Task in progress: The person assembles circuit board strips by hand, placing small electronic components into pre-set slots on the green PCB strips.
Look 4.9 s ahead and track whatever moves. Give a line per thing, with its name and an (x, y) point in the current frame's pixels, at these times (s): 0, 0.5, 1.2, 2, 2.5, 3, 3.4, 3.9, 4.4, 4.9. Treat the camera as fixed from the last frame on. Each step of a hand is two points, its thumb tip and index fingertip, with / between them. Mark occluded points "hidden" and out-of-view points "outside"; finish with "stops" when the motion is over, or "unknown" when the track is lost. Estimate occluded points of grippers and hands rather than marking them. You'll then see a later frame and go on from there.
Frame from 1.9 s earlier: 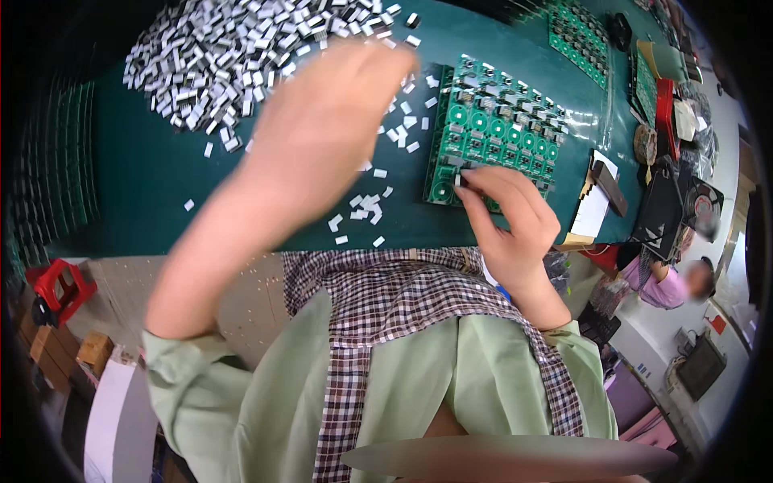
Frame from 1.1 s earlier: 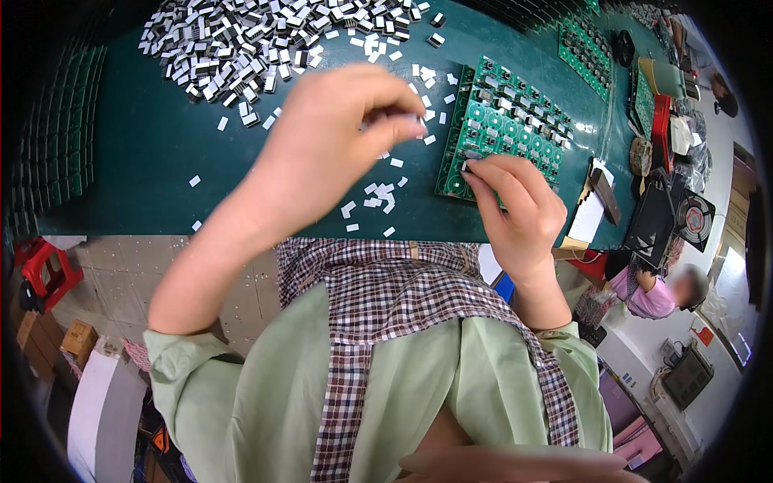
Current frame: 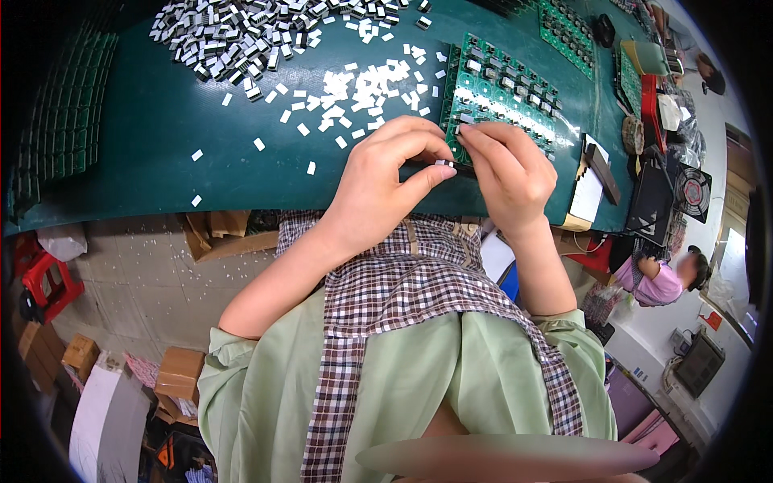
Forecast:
small black-and-white display component: (444, 163) (453, 164) (473, 181) (496, 167) (491, 166) (483, 142) stops
small black-and-white display component: (424, 23) (424, 23) (424, 23) (424, 23) (424, 23) (419, 74) (414, 125) (427, 139) (429, 141) (470, 177)
left hand: (446, 173)/(443, 156) (447, 166)/(445, 149) (455, 178)/(456, 168) (467, 177)/(473, 164) (457, 165)/(465, 151) (413, 41)/(416, 27) (401, 135)/(409, 120) (414, 151)/(424, 134) (417, 152)/(424, 135) (451, 184)/(457, 162)
right hand: (471, 143)/(468, 128) (446, 187)/(459, 157) (463, 190)/(471, 169) (488, 182)/(498, 161) (486, 177)/(497, 160) (489, 151)/(495, 139) (485, 153)/(489, 140) (490, 152)/(493, 139) (486, 155)/(487, 141) (470, 188)/(480, 167)

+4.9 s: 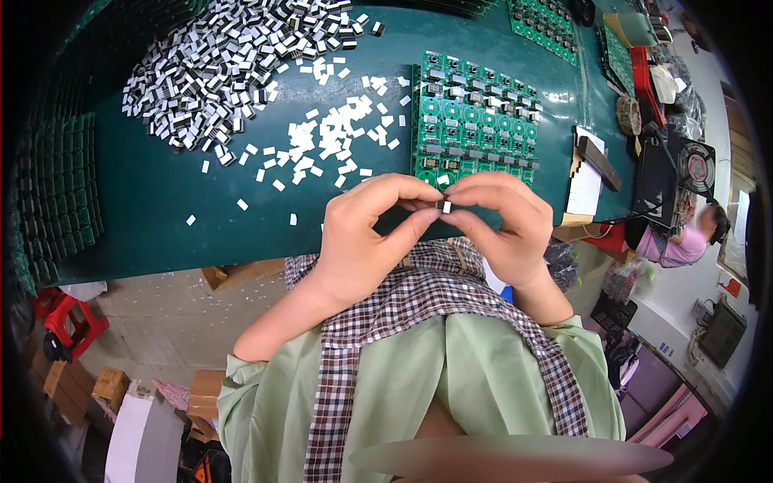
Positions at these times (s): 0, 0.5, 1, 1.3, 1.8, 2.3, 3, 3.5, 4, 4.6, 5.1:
small black-and-white display component: (444, 206) (449, 216) (455, 216) (458, 214) (468, 219) (471, 207) (479, 195) (473, 169) stops
small black-and-white display component: (377, 28) (377, 28) (377, 28) (377, 28) (377, 28) (377, 28) (377, 28) hidden hidden (410, 174) (418, 177)
left hand: (427, 214)/(431, 192) (435, 218)/(437, 203) (435, 220)/(443, 207) (441, 218)/(446, 204) (448, 217)/(447, 207) (452, 214)/(460, 186) (447, 201)/(458, 190) (380, 43)/(386, 29) (378, 56)/(387, 41) (401, 183)/(410, 162) (410, 185)/(422, 164)
right hand: (448, 214)/(454, 194) (453, 213)/(458, 208) (457, 214)/(466, 206) (459, 214)/(470, 204) (456, 229)/(468, 208) (469, 214)/(475, 194) (474, 204)/(480, 187) (483, 181)/(482, 163) (486, 180)/(478, 162) stops

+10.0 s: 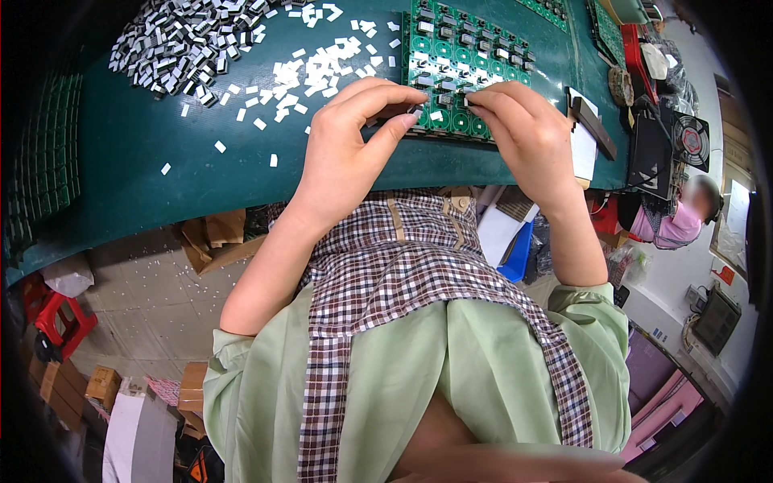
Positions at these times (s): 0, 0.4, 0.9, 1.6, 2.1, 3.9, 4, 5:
small black-and-white display component: (414, 110) (414, 109) (411, 110) (462, 154) (467, 155) (493, 148) (499, 136) (479, 117)
right hand: (485, 111)/(478, 99) (481, 111)/(476, 98) (480, 120)/(479, 103) (472, 158)/(468, 133) (466, 167)/(471, 145) (490, 152)/(498, 132) (495, 146)/(503, 127) (493, 133)/(494, 116)

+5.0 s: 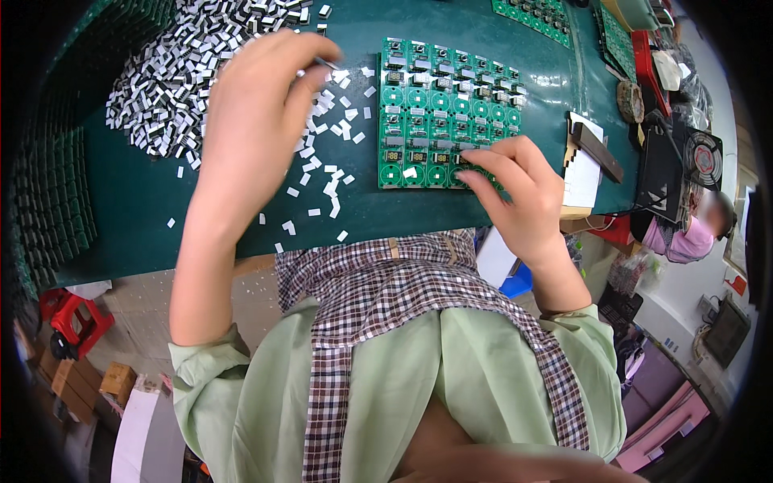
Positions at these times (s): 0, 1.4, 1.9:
small black-and-white display component: (329, 66) (463, 204) (464, 218)
left hand: (303, 69)/(310, 54) (449, 217)/(447, 202) (445, 219)/(444, 205)
right hand: (477, 174)/(476, 159) (476, 197)/(463, 186) (453, 228)/(463, 202)

